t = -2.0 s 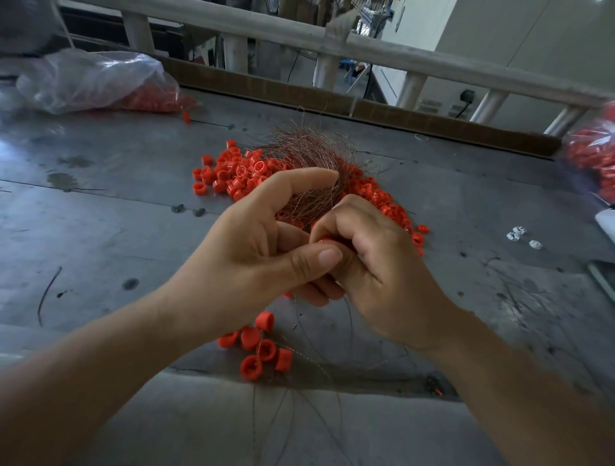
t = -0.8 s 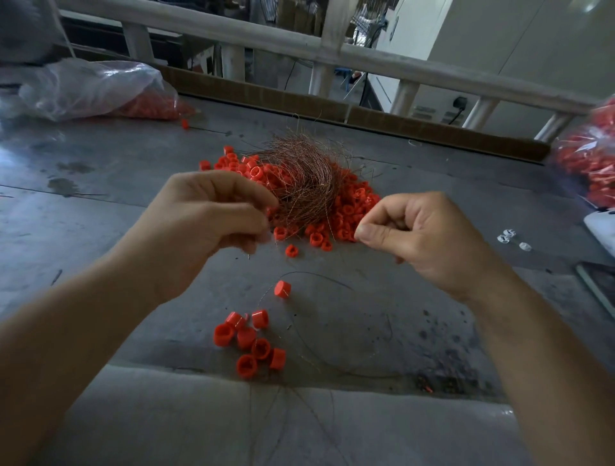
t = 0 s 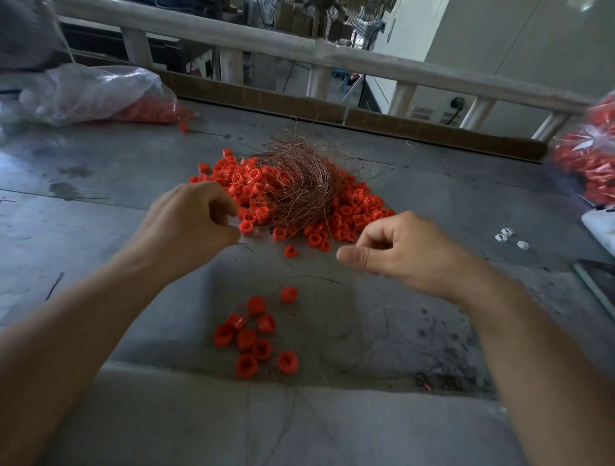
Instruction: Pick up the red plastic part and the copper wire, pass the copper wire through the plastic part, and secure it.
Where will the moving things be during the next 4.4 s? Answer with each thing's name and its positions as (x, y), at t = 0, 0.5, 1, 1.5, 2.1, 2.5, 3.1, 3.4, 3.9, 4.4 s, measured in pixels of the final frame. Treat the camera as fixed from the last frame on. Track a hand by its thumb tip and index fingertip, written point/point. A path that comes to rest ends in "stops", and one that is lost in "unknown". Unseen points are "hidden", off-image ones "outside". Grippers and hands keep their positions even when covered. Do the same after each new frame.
red plastic cap: (246, 227) (259, 223) (279, 216) (290, 233) (291, 231) (285, 230) (296, 226) (294, 223) (303, 221) (303, 219)
thin copper wire: hidden hidden hidden (334, 205) (394, 165) (324, 219) (316, 228) (311, 235) (321, 229) (324, 226)
left hand: (239, 229)/(242, 217) (251, 229)/(245, 221) (278, 244)/(294, 214) (292, 257)/(305, 229) (296, 261)/(308, 231) (296, 261)/(312, 224) (306, 256)/(316, 224) (305, 254)/(306, 217) (297, 252)/(316, 215) (294, 238)/(314, 211)
right hand: (335, 256)/(357, 266) (326, 246)/(311, 230) (351, 226)/(324, 191) (355, 198)/(345, 179) (395, 166)/(402, 152) (333, 215)/(334, 204) (316, 228)/(317, 229) (313, 240)/(310, 243) (321, 230)/(319, 235) (327, 227)/(327, 231)

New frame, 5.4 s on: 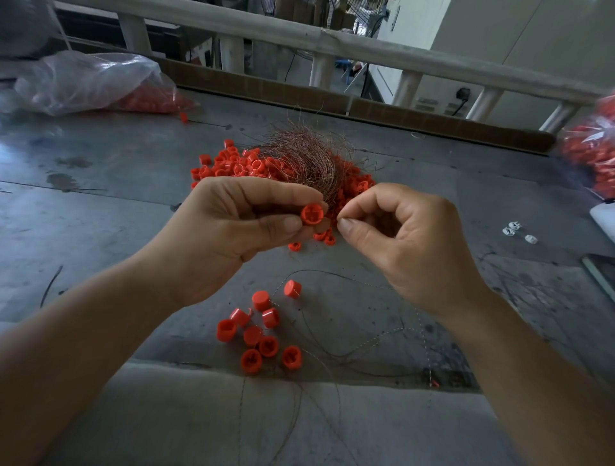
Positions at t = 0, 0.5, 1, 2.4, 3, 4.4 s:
red plastic cap: (312, 213) (308, 213) (314, 218) (308, 216) (305, 224) (308, 231)
thin copper wire: (332, 221) (329, 221) (324, 230) (329, 254) (315, 260) (313, 273)
small red plastic insert: hidden hidden hidden (337, 210) (316, 222) (312, 229)
left hand: (298, 236)/(322, 200) (311, 237)/(322, 199) (303, 234)/(329, 211) (299, 232)/(324, 209) (305, 241)/(323, 222) (304, 246)/(329, 223)
right hand: (335, 222)/(333, 227) (329, 222)/(331, 228) (312, 242)/(316, 236) (340, 213)/(326, 198) (308, 226)/(306, 195) (305, 238)/(305, 206)

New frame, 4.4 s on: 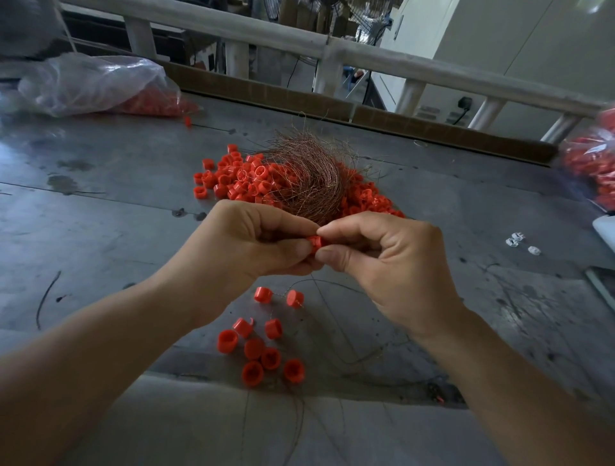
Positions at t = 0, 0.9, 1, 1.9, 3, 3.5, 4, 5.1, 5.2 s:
red plastic cap: (314, 243) (314, 252) (314, 251) (320, 258) (325, 262) (300, 226) hidden (269, 312) (269, 312)
thin copper wire: (318, 286) (320, 292) (321, 291) (325, 302) (327, 335) (315, 245) (316, 246) (357, 296) (357, 296)
left hand: (309, 258)/(335, 235) (309, 263)/(335, 238) (308, 265)/(333, 239) (309, 274)/(335, 255) (347, 301)/(355, 194) (297, 215)/(328, 185) (294, 263)/(295, 238) (243, 215)/(251, 194) (246, 215)/(248, 205)
right hand: (311, 249)/(311, 217) (309, 260)/(310, 239) (309, 260)/(312, 240) (312, 268)/(313, 247) (310, 268)/(305, 269) (306, 247)/(300, 219) (325, 246)/(327, 256) (323, 257)/(334, 263) (326, 254)/(334, 262)

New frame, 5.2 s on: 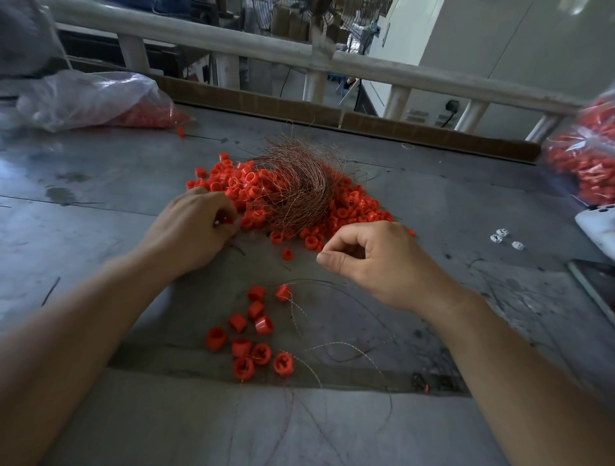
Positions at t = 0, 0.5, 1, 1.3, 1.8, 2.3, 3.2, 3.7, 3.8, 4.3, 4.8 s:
red plastic cap: hidden hidden hidden hidden hidden (284, 223) (294, 237) (292, 244) (293, 246) (293, 266) (284, 269)
thin copper wire: hidden hidden hidden hidden (333, 203) (388, 167) (324, 214) (320, 250) (321, 249) (310, 251) (305, 255)
left hand: (236, 221)/(238, 210) (283, 242)/(286, 245) (293, 254)/(299, 249) (292, 257)/(299, 249) (292, 258)/(299, 250) (296, 238)/(305, 212) (303, 251)/(311, 229) (313, 262)/(315, 237) (309, 265)/(314, 242) (310, 277)/(318, 257) (294, 283)/(300, 268)
right hand: (310, 254)/(318, 262) (328, 237)/(328, 224) (306, 236)/(306, 200) (299, 243)/(300, 192) (342, 206)/(341, 182) (403, 166)/(402, 159) (327, 224)/(326, 201) (326, 248)/(324, 251) (330, 246)/(328, 251) (312, 251)/(314, 250) (306, 252)/(310, 255)

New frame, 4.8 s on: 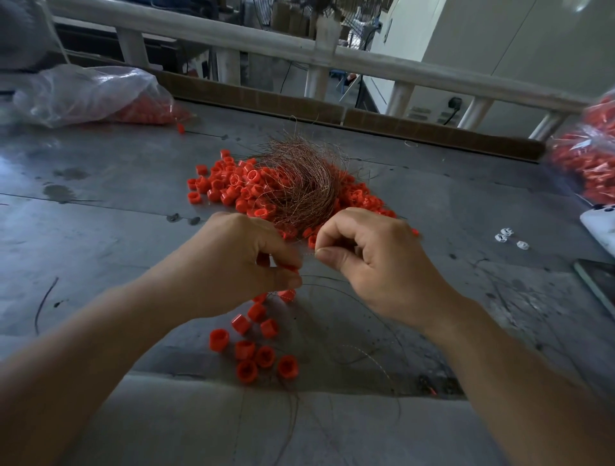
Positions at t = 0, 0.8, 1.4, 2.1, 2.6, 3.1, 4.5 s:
red plastic cap: (289, 268) (300, 261) (299, 214) (295, 216) (304, 226) (312, 224) (310, 238)
thin copper wire: (310, 255) (314, 250) (325, 218) (328, 217) (321, 233) (331, 230) (351, 252)
left hand: (299, 283)/(305, 268) (315, 281)/(326, 261) (292, 231)/(314, 207) (298, 244)/(314, 212) (300, 252)/(329, 220) (296, 246)/(327, 208) (311, 262)/(329, 236)
right hand: (312, 251)/(316, 255) (319, 244)/(318, 248) (334, 214)/(327, 219) (335, 214)/(334, 221) (321, 234)/(321, 243) (334, 227)/(334, 239) (350, 200)/(356, 230)

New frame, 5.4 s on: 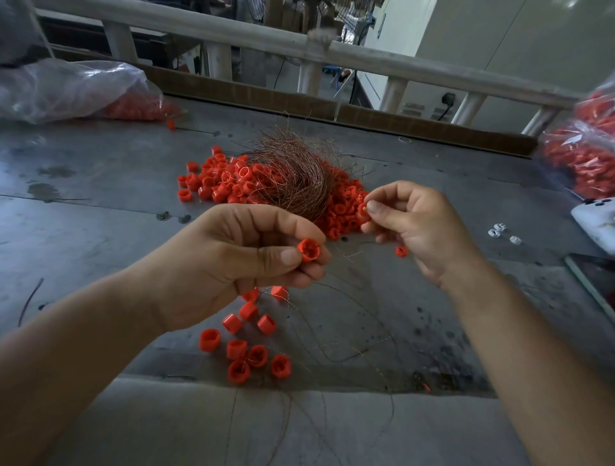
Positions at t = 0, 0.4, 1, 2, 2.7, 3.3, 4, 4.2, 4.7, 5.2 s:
red plastic cap: (308, 250) (301, 242) (296, 237) (292, 245) (294, 264) (298, 257) (303, 248) (304, 248) (272, 221) (261, 212)
thin copper wire: (344, 258) (331, 272) (319, 271) (308, 283) (303, 321) (303, 342) (305, 319) (301, 318) (295, 241) (305, 230)
small red plastic insert: (365, 208) (342, 212) (312, 232) (298, 243) hidden hidden hidden hidden hidden hidden
left hand: (301, 267)/(326, 250) (292, 260)/(318, 236) (288, 254)/(312, 234) (289, 262)/(313, 234) (298, 283)/(311, 259) (321, 282)/(330, 213) (312, 300)/(323, 195) (311, 280)/(320, 195) (279, 231)/(305, 190) (253, 242)/(258, 224)
right hand: (362, 205)/(364, 201) (347, 209)/(336, 207) (297, 249)/(301, 224) (289, 255)/(292, 230) (279, 277)/(271, 227) (286, 277)/(286, 276) (286, 263)/(289, 236) (284, 262)/(286, 229) (296, 245)/(289, 229) (328, 221)/(327, 234)

